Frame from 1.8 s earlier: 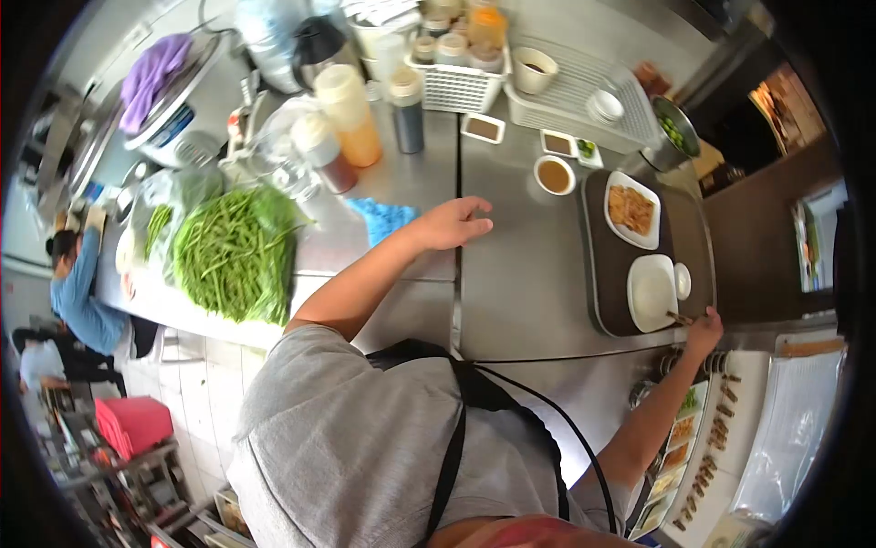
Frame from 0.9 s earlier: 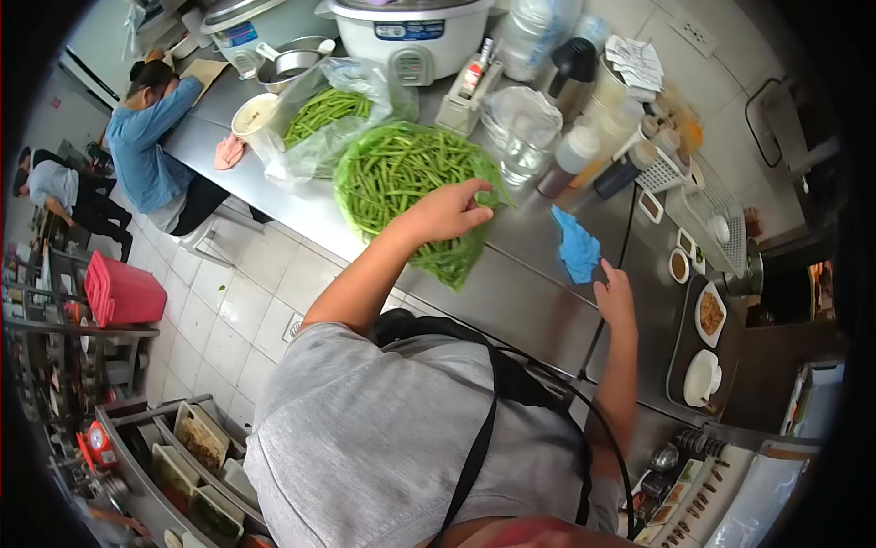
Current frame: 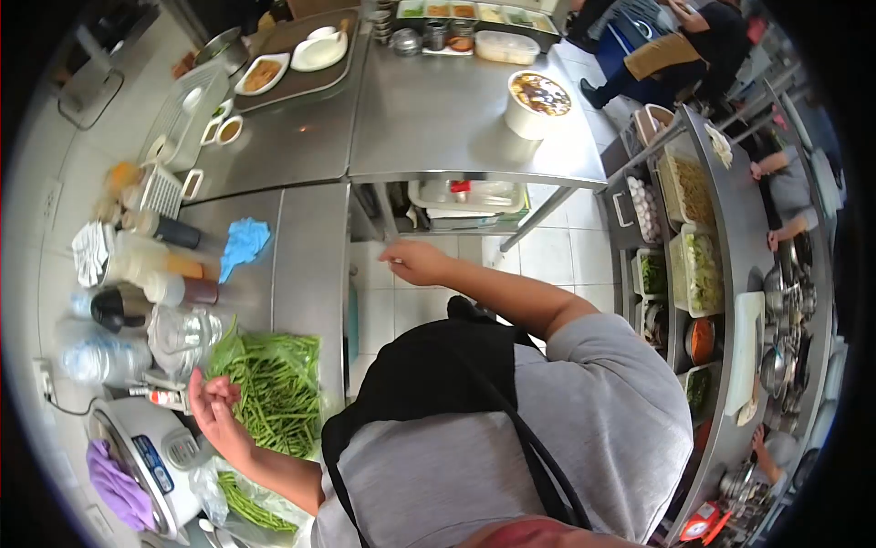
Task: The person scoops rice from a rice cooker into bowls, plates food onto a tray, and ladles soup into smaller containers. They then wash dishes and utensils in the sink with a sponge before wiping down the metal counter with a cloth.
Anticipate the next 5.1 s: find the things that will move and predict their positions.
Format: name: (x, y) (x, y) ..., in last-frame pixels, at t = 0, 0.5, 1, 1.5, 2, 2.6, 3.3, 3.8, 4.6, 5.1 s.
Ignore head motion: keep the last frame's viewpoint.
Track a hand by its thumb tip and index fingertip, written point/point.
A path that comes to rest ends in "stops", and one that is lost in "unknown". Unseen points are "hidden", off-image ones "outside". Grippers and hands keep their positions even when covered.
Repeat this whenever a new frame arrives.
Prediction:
large white plastic serving spoon: hidden hidden outside outside outside outside hidden hidden (338, 195) (514, 79)
left hand: (215, 400)/(197, 370) (350, 266)/(319, 242) (243, 484)/(222, 482) outside (204, 527)/(197, 527) outside (218, 460)/(214, 460) (220, 490)/(216, 488) (343, 297)/(343, 288) (436, 139)/(441, 136)
right hand: (396, 266)/(385, 261) (526, 250)/(519, 246) (476, 272)/(468, 268) (430, 347)/(424, 344) (377, 368)/(369, 358) (382, 379)/(371, 369) (490, 321)/(481, 310) (490, 304)/(480, 293) (464, 268)/(443, 254) (480, 99)/(471, 97)

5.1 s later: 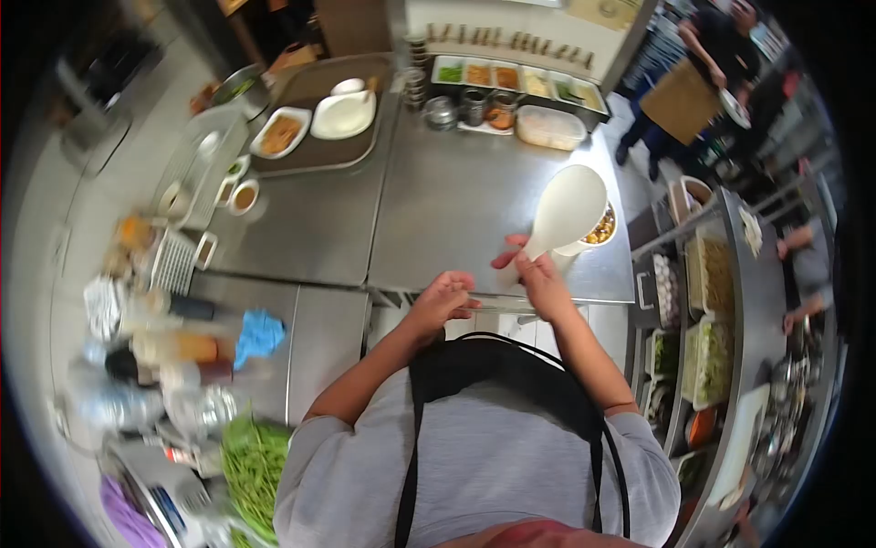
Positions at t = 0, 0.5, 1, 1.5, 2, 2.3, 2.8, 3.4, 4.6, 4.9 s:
large white plastic serving spoon: (561, 219) (635, 216) (614, 200) (599, 203) (600, 206) (605, 209) (613, 221) (605, 203) (593, 216) (604, 205)
small white bowl: (208, 142) (208, 142) (208, 142) (208, 142) (208, 142) (208, 142) (208, 146) (202, 154) (472, 131) (537, 170)
left hand: (465, 289)/(470, 280) (476, 231)/(484, 229) (529, 246)/(529, 242) (509, 288)/(508, 280) (431, 268)/(426, 260) (290, 196)/(287, 192) (204, 156)/(201, 154) (210, 154)/(203, 160) (462, 129)/(456, 125) (535, 180)/(524, 160)
right hand: (520, 253)/(509, 242) (636, 265)/(640, 253) (655, 228)/(651, 215) (637, 215)/(628, 209) (636, 222)/(629, 215) (635, 229)/(630, 220) (640, 238)/(636, 231) (643, 221)/(640, 216) (623, 246)/(617, 243) (638, 230)/(632, 228)

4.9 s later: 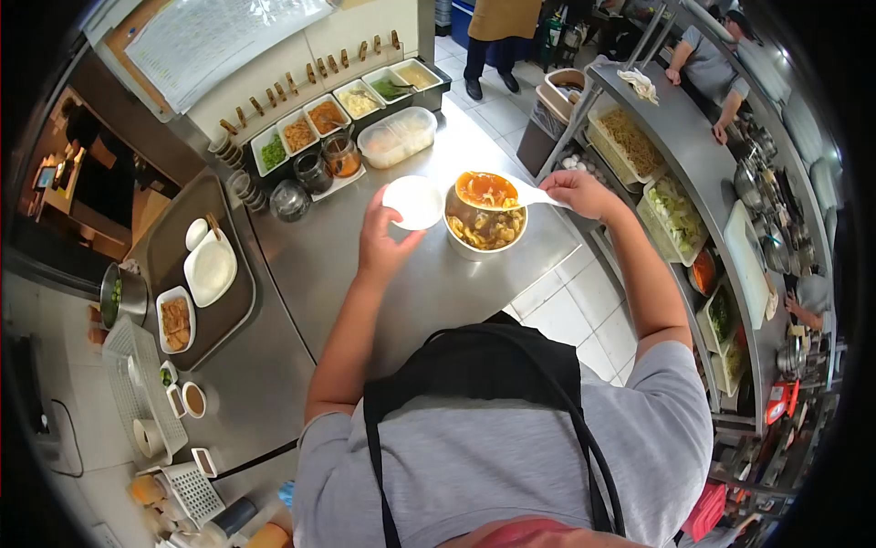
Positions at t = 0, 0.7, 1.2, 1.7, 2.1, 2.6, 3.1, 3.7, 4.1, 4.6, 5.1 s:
large white plastic serving spoon: (500, 192) (465, 182) (465, 181) (511, 190) (494, 199) (504, 193) (472, 191) (446, 189) (460, 167) (508, 187) (504, 195)
small white bowl: (412, 203) (439, 214) (424, 216) (398, 248) (398, 254) (396, 251) (429, 230) (424, 226) (434, 227) (424, 230) (423, 227)
left hand: (418, 228)/(394, 219) (451, 236)/(427, 228) (438, 240)/(414, 234) (412, 268)/(390, 262) (417, 276)/(374, 242) (413, 270)/(368, 241) (447, 253)/(383, 212) (444, 248)/(371, 214) (452, 248)/(383, 213) (442, 250)/(375, 220) (440, 247)/(373, 217)
right hand: (549, 196)/(542, 197) (526, 163)/(518, 156) (524, 194)/(516, 195) (562, 188)/(560, 185) (549, 205)/(543, 204) (556, 201)/(548, 201) (542, 173)/(536, 175) (525, 182)/(518, 173) (530, 183)/(521, 182) (561, 191)/(558, 188) (557, 207)/(551, 208)

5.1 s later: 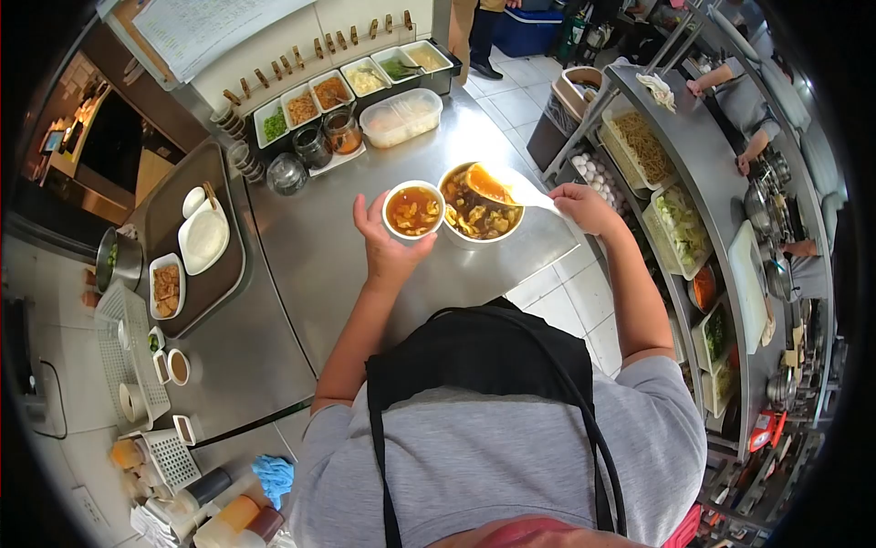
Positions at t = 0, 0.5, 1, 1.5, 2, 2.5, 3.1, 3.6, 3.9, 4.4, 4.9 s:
large white plastic serving spoon: (502, 185) (498, 153) (476, 161) (481, 154) (508, 136) (542, 97) (581, 34) (594, 10) outside outside outside
small white bowl: (413, 210) (438, 199) (447, 199) (448, 189) (491, 179) (527, 133) (577, 54) (590, 26) (552, 2) outside outside
left hand: (429, 232)/(360, 196) (454, 223)/(390, 179) (462, 222)/(400, 173) (460, 215)/(398, 166) (506, 203)/(435, 156) (535, 156)/(479, 97) (588, 72)/(544, 23) (597, 37)/(567, 5) (560, 11)/outside outside outside
right hand: (557, 203)/(551, 203) (566, 168)/(557, 170) (552, 163)/(548, 158) (567, 171)/(561, 159) (572, 168)/(563, 160) (593, 131)/(583, 128) (617, 65)/(607, 62) (620, 32)/(614, 33) (574, 7)/(570, 7) outside outside

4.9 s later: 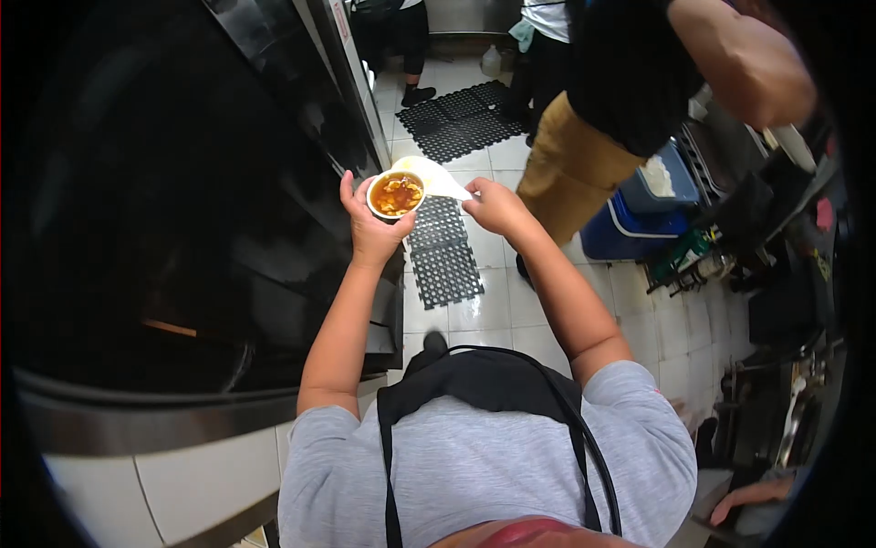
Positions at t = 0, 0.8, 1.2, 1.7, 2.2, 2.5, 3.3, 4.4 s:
large white plastic serving spoon: (430, 177) (430, 40) (432, 8) outside outside outside stops
small white bowl: (396, 195) (413, 10) outside outside outside outside outside outside
left hand: (413, 212)/(350, 173) (422, 44)/(395, 25) (424, 4)/outside outside outside outside outside outside
right hand: (467, 205)/(471, 194) (446, 47)/(449, 45) (445, 11)/(447, 12) outside outside outside outside outside

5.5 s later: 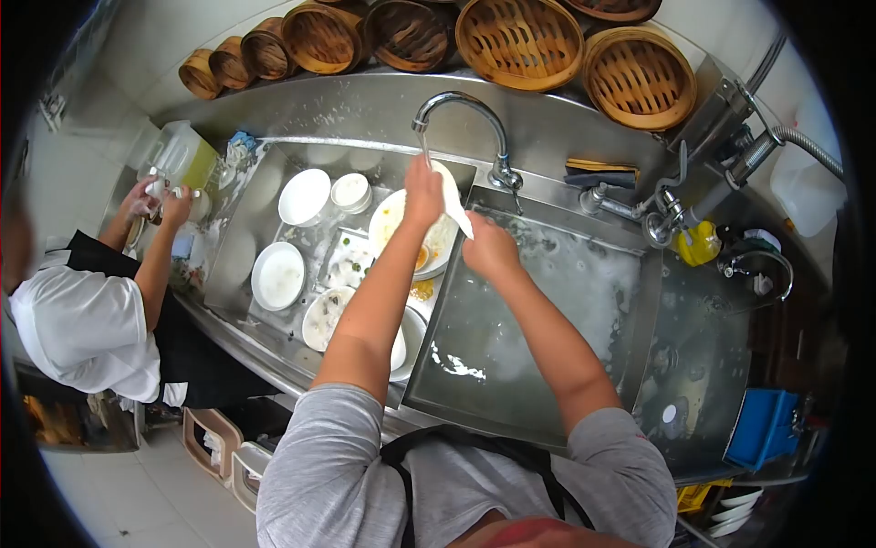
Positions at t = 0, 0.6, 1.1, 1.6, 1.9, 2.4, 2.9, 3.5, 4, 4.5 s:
large white plastic serving spoon: (448, 193) (444, 192) (451, 209) (431, 169) (434, 158) (444, 169) (425, 193) (418, 172) (441, 160) (425, 182)
blue and green sponge: hidden hidden hidden hidden hidden hidden hidden (762, 242) (769, 241) (562, 274)
left hand: (440, 176)/(427, 155) (432, 167)/(418, 165) (424, 156)/(426, 165) (465, 187)/(444, 160) (459, 171)/(454, 151) (429, 158)/(447, 158) (437, 195)/(435, 204) (420, 184)/(421, 187) (437, 186)/(435, 177) (425, 207)/(428, 194)
right hand: (474, 239)/(471, 215) (466, 237)/(463, 212) (489, 257)/(486, 232) (464, 227)/(468, 212) (460, 222)/(465, 198) (460, 225)/(463, 204) (549, 275)/(546, 277) (558, 293)/(571, 290) (765, 240)/(766, 232) (583, 255)/(564, 253)

